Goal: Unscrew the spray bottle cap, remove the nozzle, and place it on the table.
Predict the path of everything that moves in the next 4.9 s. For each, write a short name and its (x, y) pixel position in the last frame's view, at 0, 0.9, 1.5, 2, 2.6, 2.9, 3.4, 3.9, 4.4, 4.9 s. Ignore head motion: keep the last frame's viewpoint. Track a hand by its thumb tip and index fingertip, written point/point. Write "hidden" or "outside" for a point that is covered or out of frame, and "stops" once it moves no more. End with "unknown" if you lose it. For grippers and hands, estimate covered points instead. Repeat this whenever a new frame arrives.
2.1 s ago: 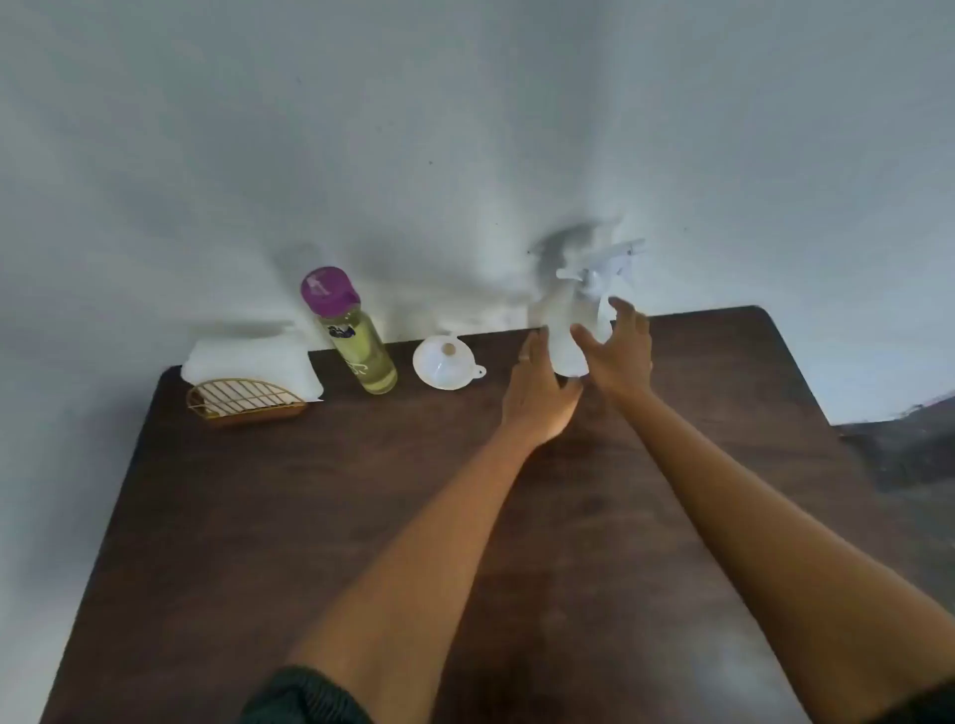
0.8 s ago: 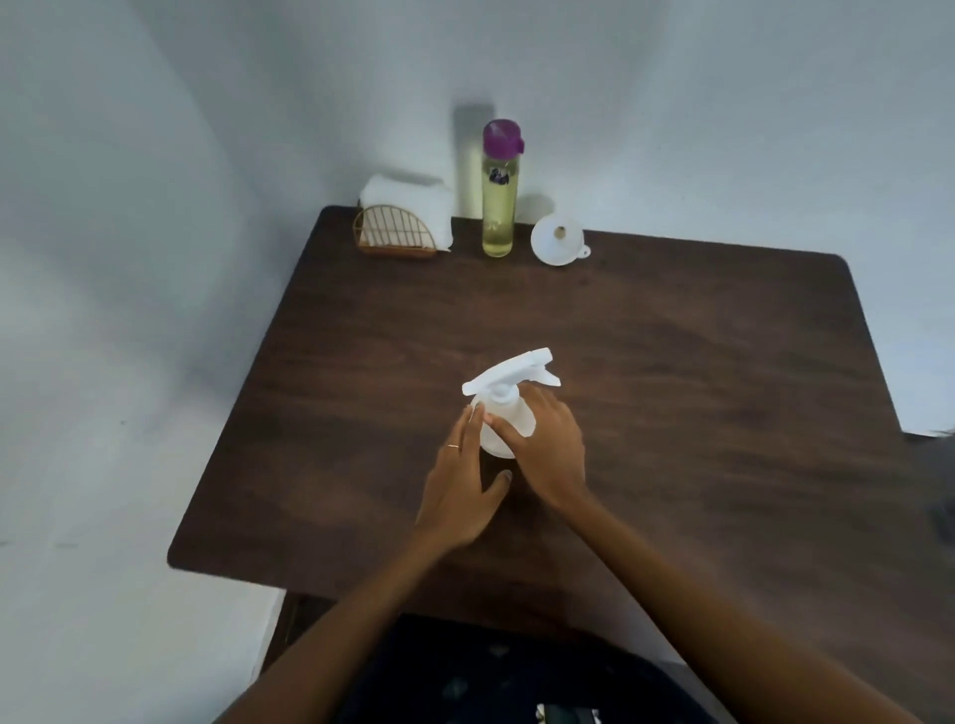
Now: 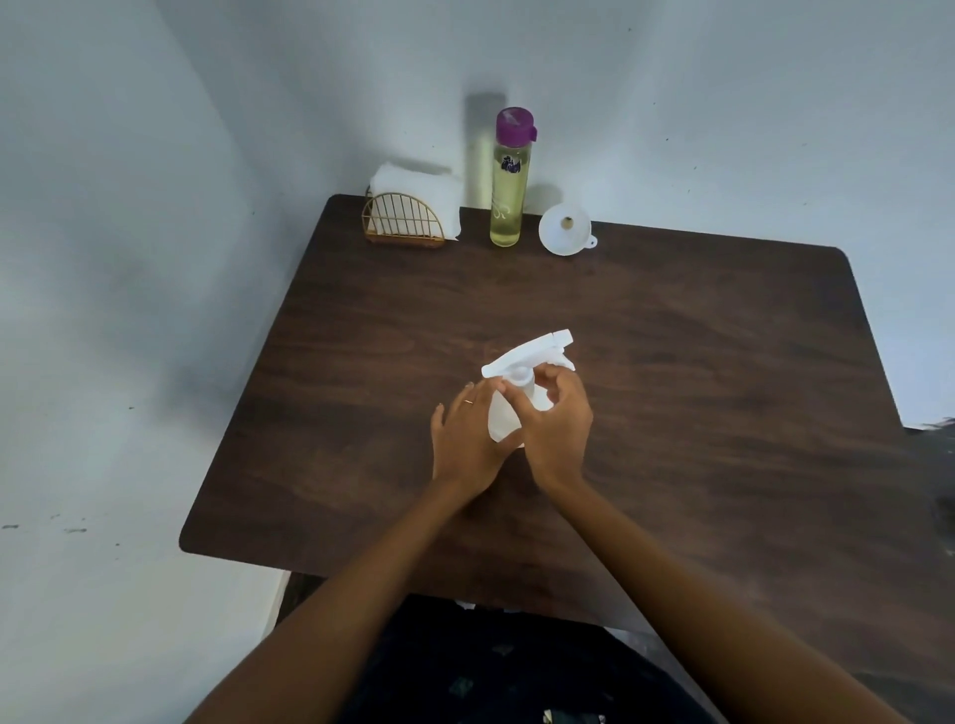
white trigger spray nozzle with tube: (527, 357) (512, 357) (512, 356) (511, 356) (511, 344) (503, 306) (479, 206) (483, 133) (682, 192) (609, 388)
right hand: (502, 379)/(528, 367) (511, 384)/(524, 338) (493, 386)/(529, 325) (500, 379)/(523, 335) (511, 376)/(514, 350) (495, 350)/(509, 311) (459, 260)/(482, 212) (471, 198)/(498, 156) (698, 216)/(675, 204) (622, 412)/(613, 403)

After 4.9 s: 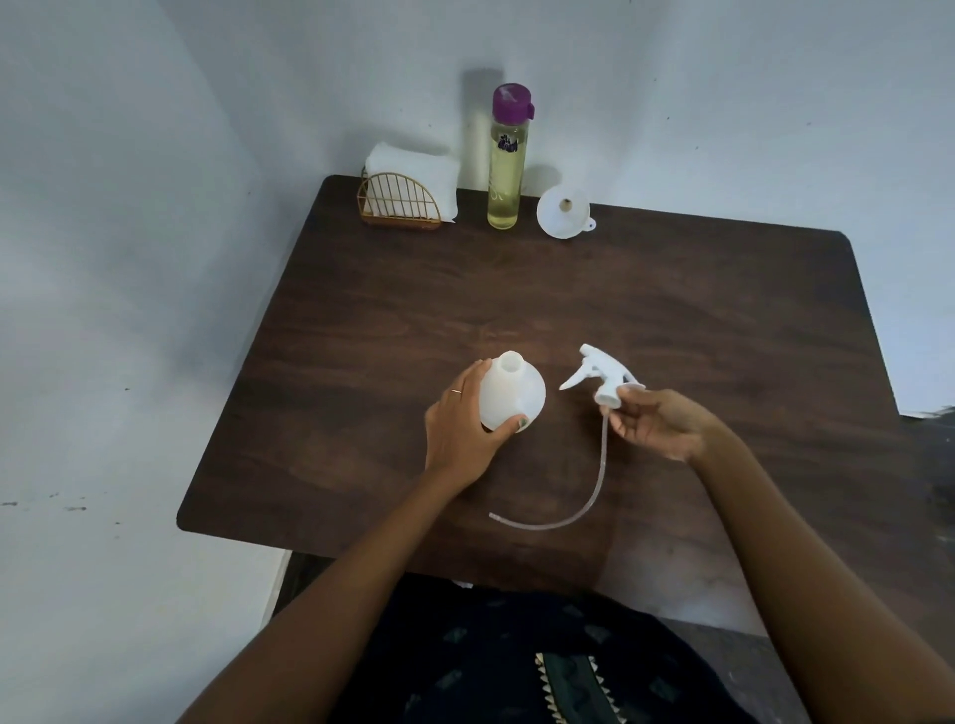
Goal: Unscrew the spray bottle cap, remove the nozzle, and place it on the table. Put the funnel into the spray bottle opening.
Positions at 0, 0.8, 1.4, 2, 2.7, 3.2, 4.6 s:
white trigger spray nozzle with tube: (604, 372) (576, 372) stops
white plastic funnel: (564, 212) (564, 212) (564, 212) (564, 212) (574, 195) (573, 250) (514, 341)
left hand: (522, 414)/(485, 360) (524, 415)/(490, 359) (461, 347)/(466, 321) (554, 220)/(532, 202) (540, 221)/(534, 185) (516, 280)/(522, 229) (508, 374)/(488, 375)
right hand: (616, 396)/(608, 387) (584, 386)/(595, 387) (634, 333)/(625, 336) (574, 231)/(603, 196) (590, 206)/(606, 162) (614, 223)/(612, 201) (546, 307)/(535, 299)

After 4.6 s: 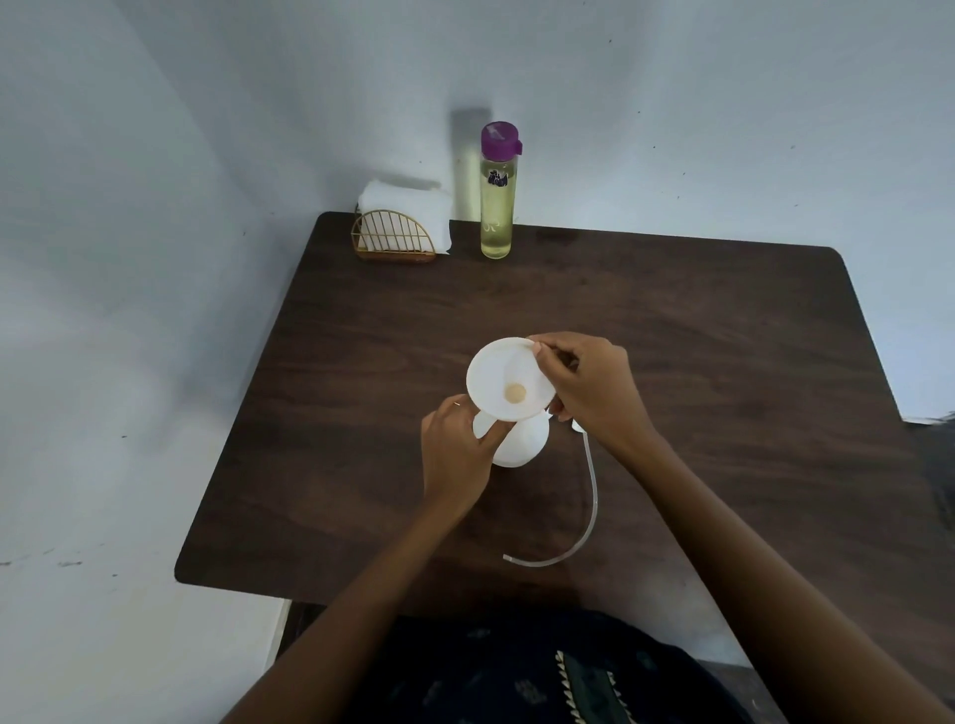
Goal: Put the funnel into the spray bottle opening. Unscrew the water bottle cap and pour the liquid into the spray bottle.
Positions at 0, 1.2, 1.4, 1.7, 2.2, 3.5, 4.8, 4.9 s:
clear water bottle with yellow liquid: (498, 206) (498, 206) (498, 206) (497, 199) (498, 207) (530, 148) (537, 181) (537, 189)
purple bottle cap: (501, 140) (501, 140) (501, 140) (498, 140) (500, 139) outside outside outside
left hand: (507, 411)/(487, 412) (453, 331)/(441, 303) (484, 279)/(464, 253) (515, 230)/(482, 196) (517, 212)/(493, 199) (578, 148)/(545, 105) (580, 181)/(550, 145) (582, 188)/(547, 150)
right hand: (542, 344)/(530, 335) (566, 283)/(560, 276) (533, 249)/(540, 234) (495, 210)/(522, 177) (483, 198)/(504, 177) outside outside outside

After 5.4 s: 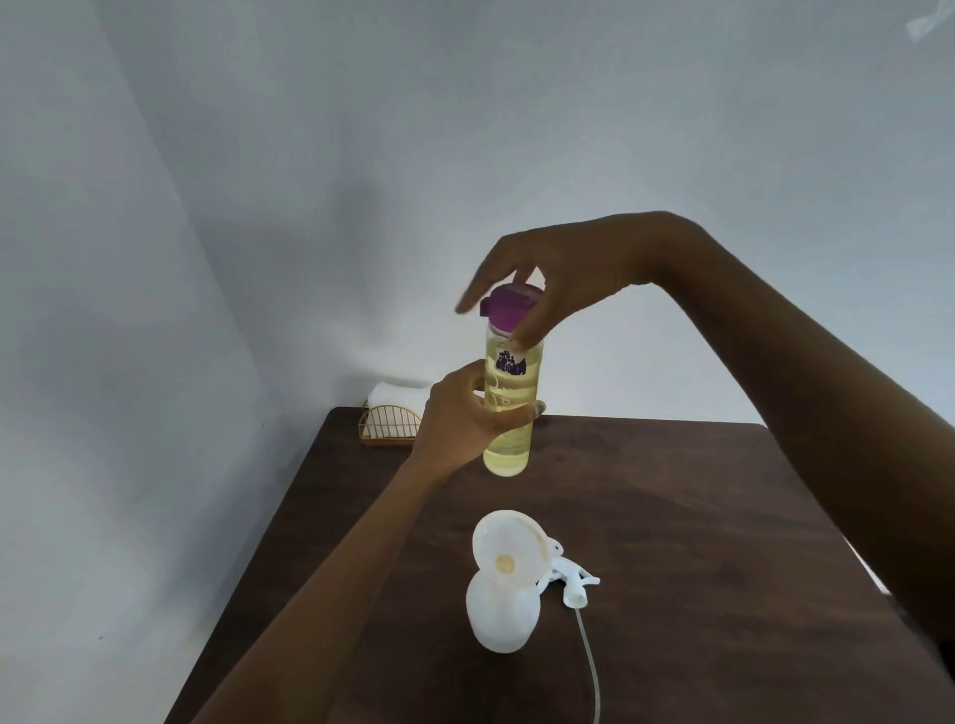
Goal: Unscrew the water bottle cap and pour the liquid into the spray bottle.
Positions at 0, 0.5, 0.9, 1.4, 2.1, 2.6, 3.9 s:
clear water bottle with yellow liquid: (510, 400) (517, 407) (515, 407) (512, 408) (513, 410) (515, 409) (578, 446)
purple bottle cap: (513, 307) (522, 324) (528, 314) (597, 342) (619, 616) (617, 636) (617, 636)
left hand: (539, 401)/(512, 375) (544, 411)/(521, 384) (543, 418)/(516, 390) (540, 427)/(514, 400) (545, 431)/(519, 410) (546, 430)/(520, 410) (518, 479)/(504, 454)
right hand: (499, 343)/(461, 312) (465, 326)/(495, 309) (516, 331)/(492, 309) (596, 354)/(619, 332) (602, 645)/(615, 588) (618, 616)/(629, 571) (535, 441)/(541, 417)

